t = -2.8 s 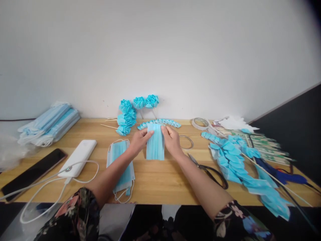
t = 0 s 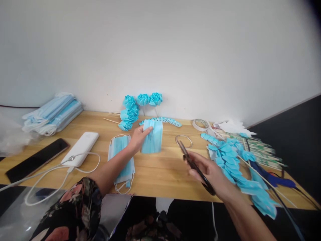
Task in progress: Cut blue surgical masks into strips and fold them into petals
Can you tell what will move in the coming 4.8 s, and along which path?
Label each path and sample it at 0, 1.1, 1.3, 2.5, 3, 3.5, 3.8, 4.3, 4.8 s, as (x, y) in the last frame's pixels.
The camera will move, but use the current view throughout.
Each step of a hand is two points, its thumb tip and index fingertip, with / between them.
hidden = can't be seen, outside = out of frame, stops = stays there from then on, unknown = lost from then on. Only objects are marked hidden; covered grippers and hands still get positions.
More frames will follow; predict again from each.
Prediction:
blue surgical mask piece without ear loops: (152, 137) (151, 137) (151, 140) (149, 140) (148, 140) (148, 137) (155, 144) (159, 150) (158, 149)
black-handled scissors: (197, 169) (172, 139) (172, 141) (174, 144) (174, 144) (173, 142) (182, 138) stops
left hand: (153, 128)/(152, 130) (153, 127)/(152, 131) (157, 131)/(155, 131) (155, 131)/(153, 134) (154, 132)/(152, 135) (151, 125)/(149, 129) (159, 133)/(158, 136) (163, 139)/(162, 142) (160, 133)/(159, 140)
right hand: (185, 169)/(181, 154) (167, 134)/(160, 137) (167, 137)/(159, 138) (170, 138)/(160, 140) (168, 141)/(160, 141) (180, 144)/(161, 140) (176, 132)/(172, 127) (168, 139)/(168, 128) (170, 137)/(168, 130)

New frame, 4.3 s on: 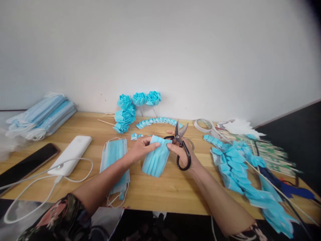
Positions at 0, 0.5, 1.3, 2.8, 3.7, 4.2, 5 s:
blue surgical mask piece without ear loops: (156, 157) (155, 155) (157, 156) (148, 149) (147, 147) (145, 149) (146, 152)
black-handled scissors: (180, 146) (181, 145) (180, 145) (179, 153) (176, 150) (174, 153) (173, 155)
left hand: (161, 145)/(159, 147) (157, 138)/(156, 145) (162, 148)/(161, 147) (155, 139)/(154, 140) (153, 137)/(150, 141) (155, 141)/(151, 145) (156, 143)/(152, 146)
right hand: (167, 144)/(166, 132) (168, 142)/(167, 133) (168, 142)/(166, 133) (166, 154)/(166, 151) (164, 151)/(172, 151) (162, 154)/(163, 145) (160, 154)/(164, 150)

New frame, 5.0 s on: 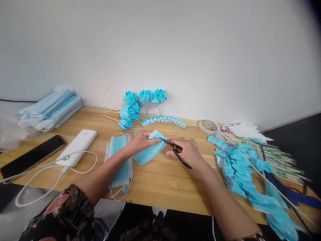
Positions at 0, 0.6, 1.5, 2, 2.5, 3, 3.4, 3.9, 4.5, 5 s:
blue surgical mask piece without ear loops: (150, 149) (150, 149) (151, 153) (150, 155) (150, 155) (149, 156) (149, 156) (151, 167) stops
black-handled scissors: (177, 153) (175, 150) (175, 152) (173, 152) (173, 152) (174, 151) (175, 151) (181, 149) (187, 150) (186, 144)
left hand: (161, 141)/(156, 144) (160, 137)/(155, 142) (161, 139)/(153, 147) (162, 142)/(150, 146) (163, 144)/(150, 147) (163, 143)/(151, 147) (163, 145)/(150, 148) (165, 139)/(165, 129) (141, 167)/(138, 174) unknown
right hand: (164, 152)/(168, 149) (166, 149)/(171, 150) (164, 151)/(172, 152) (163, 153)/(173, 152) (162, 153)/(171, 154) (163, 151)/(173, 153) (164, 150)/(173, 153) (171, 151)/(166, 145) (187, 143)/(170, 139) (186, 135)/(175, 132)

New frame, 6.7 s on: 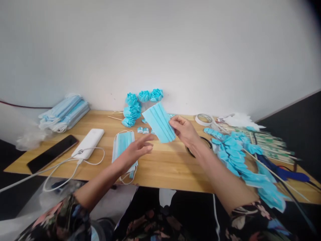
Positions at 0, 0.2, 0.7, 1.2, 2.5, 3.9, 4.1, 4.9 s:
left hand: (152, 147)/(155, 138) (157, 124)/(160, 125) (153, 116)/(152, 124) (149, 118)/(147, 126) (151, 119)/(148, 112) (153, 120)/(148, 127) (154, 120)/(155, 122) (152, 116)/(152, 122)
right hand: (169, 122)/(171, 124) (167, 121)/(167, 116) (169, 118)/(172, 127) (173, 121)/(176, 131) (173, 120)/(171, 127) (171, 121)/(177, 130) (169, 122)/(170, 128) (171, 120)/(170, 126)

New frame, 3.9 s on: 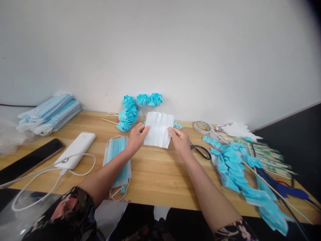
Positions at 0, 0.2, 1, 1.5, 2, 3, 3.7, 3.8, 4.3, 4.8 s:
blue surgical mask piece without ear loops: (159, 130) (158, 134) (156, 132) (159, 137) (156, 130) (160, 134) stops
left hand: (150, 127)/(145, 134) (152, 127)/(152, 128) (150, 123)/(149, 129) (153, 126)/(153, 128) (148, 123)/(149, 125) (152, 128)/(150, 127) (154, 131)/(153, 120) (153, 132)/(153, 120) (153, 131)/(150, 131) (154, 130)/(149, 131)
right hand: (170, 129)/(176, 139) (167, 130)/(168, 136) (169, 129)/(168, 134) (175, 127)/(171, 134) (167, 130)/(168, 136) (171, 129)/(170, 130) (172, 129)/(173, 121) (171, 129)/(172, 122) (172, 129)/(172, 128) (173, 128)/(173, 126)

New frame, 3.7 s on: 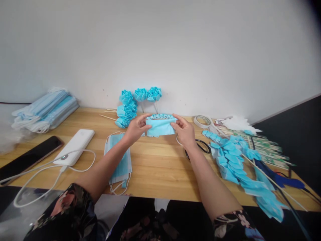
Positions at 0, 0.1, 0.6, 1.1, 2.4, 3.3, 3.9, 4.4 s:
blue surgical mask piece without ear loops: (160, 128) (160, 128) (161, 128) (161, 128) (160, 127) (158, 136) (152, 129) (159, 140)
left hand: (153, 126)/(152, 115) (152, 127)/(152, 115) (152, 126)/(149, 126) (153, 125)/(148, 126) (149, 120)/(147, 125) (155, 126)/(153, 130) (145, 118)/(143, 121) (157, 127)/(156, 130)
right hand: (171, 123)/(172, 115) (171, 123)/(172, 116) (172, 123)/(171, 123) (173, 123)/(172, 121) (171, 122)/(170, 120) (166, 127)/(163, 121) (166, 127)/(166, 132) (160, 130)/(160, 135)

